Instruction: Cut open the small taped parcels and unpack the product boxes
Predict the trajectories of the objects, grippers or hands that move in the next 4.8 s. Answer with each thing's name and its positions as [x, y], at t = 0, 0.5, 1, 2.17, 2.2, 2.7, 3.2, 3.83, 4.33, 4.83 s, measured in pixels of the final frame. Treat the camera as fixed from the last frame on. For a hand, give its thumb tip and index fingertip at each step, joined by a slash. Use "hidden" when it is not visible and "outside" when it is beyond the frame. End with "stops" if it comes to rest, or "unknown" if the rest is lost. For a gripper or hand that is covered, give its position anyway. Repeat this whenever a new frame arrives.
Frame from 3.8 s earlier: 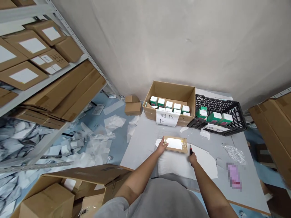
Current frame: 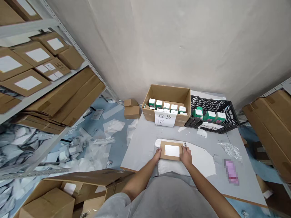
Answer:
small taped cardboard parcel with white label: [171, 151] [172, 151] [173, 147] [173, 145] [173, 145] [173, 143] [173, 149] [173, 150] [171, 147] [171, 148]
left hand: [162, 145]/[162, 147] [163, 144]/[165, 148] [170, 143]/[167, 143] [170, 149]/[167, 142] [170, 149]/[167, 142] [168, 143]/[166, 140] [170, 141]/[169, 145] [170, 143]/[168, 143] [168, 149]/[166, 142] [173, 162]/[164, 143]
right hand: [179, 154]/[181, 146] [169, 150]/[178, 145] [180, 143]/[178, 141] [175, 152]/[177, 142] [175, 152]/[177, 142] [182, 140]/[179, 138] [177, 143]/[176, 144] [176, 147]/[176, 141] [173, 154]/[177, 143] [175, 146]/[177, 140]

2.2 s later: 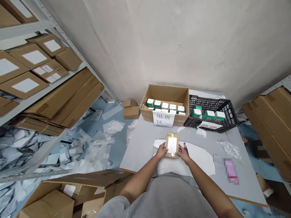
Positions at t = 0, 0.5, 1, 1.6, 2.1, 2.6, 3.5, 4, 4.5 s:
red and black utility knife: [186, 148] [186, 148] [186, 148] [186, 148] [186, 148] [186, 148] [189, 149] [187, 145] [169, 151]
left hand: [170, 150]/[166, 142] [167, 143]/[165, 140] [169, 142]/[168, 145] [169, 143]/[168, 143] [167, 149]/[165, 142] [172, 162]/[163, 143] [170, 156]/[165, 136] unknown
right hand: [174, 152]/[177, 142] [181, 140]/[178, 138] [176, 143]/[175, 144] [175, 147]/[175, 141] [172, 154]/[177, 143] [175, 146]/[177, 140] [187, 149]/[188, 151] [186, 152]/[186, 152] [177, 149]/[175, 147]

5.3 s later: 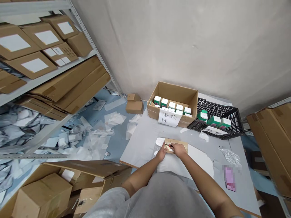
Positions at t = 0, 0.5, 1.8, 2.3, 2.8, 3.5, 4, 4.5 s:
red and black utility knife: [171, 147] [182, 148] [198, 153] [198, 151] [198, 151] [199, 155] [199, 158] [196, 157]
left hand: [168, 147]/[164, 140] [167, 146]/[164, 141] [182, 148]/[183, 140] stops
right hand: [171, 147]/[171, 147] [182, 149]/[179, 149] [183, 149]/[187, 150] stops

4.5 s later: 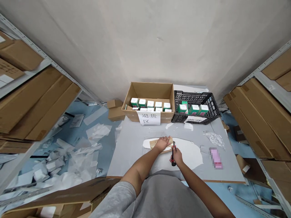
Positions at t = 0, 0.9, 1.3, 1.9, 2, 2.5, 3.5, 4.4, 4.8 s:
red and black utility knife: [174, 154] [172, 153] [171, 157] [172, 155] [172, 153] [173, 154] hidden [179, 149] [179, 156]
left hand: [170, 143]/[170, 137] [170, 142]/[169, 136] [170, 143]/[169, 136] [171, 144]/[171, 137] [171, 144]/[171, 137] [172, 144]/[170, 137] [164, 152]/[170, 140] [173, 153]/[171, 145] [172, 148]/[171, 145]

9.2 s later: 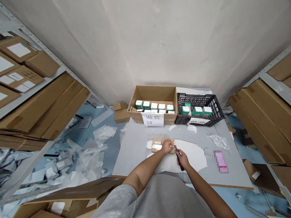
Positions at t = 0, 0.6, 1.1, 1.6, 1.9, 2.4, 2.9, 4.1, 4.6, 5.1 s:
red and black utility knife: [179, 158] [179, 158] [178, 160] [178, 159] [178, 159] [179, 148] [177, 144] [179, 144] [173, 136] [176, 142]
left hand: [174, 147]/[173, 147] [173, 147]/[173, 148] [172, 147]/[173, 147] [172, 147]/[173, 147] [172, 147]/[173, 147] [173, 148]/[172, 147] [172, 147]/[172, 147] [159, 147]/[163, 143] [163, 140]/[152, 138] [166, 145]/[166, 135]
right hand: [176, 151]/[176, 150] [176, 151]/[176, 150] [176, 152]/[175, 152] [175, 150]/[175, 151] [176, 152]/[175, 152] [174, 142]/[175, 144] [171, 142]/[176, 142] [174, 144]/[178, 142] [170, 139]/[171, 137] [170, 143]/[173, 142]

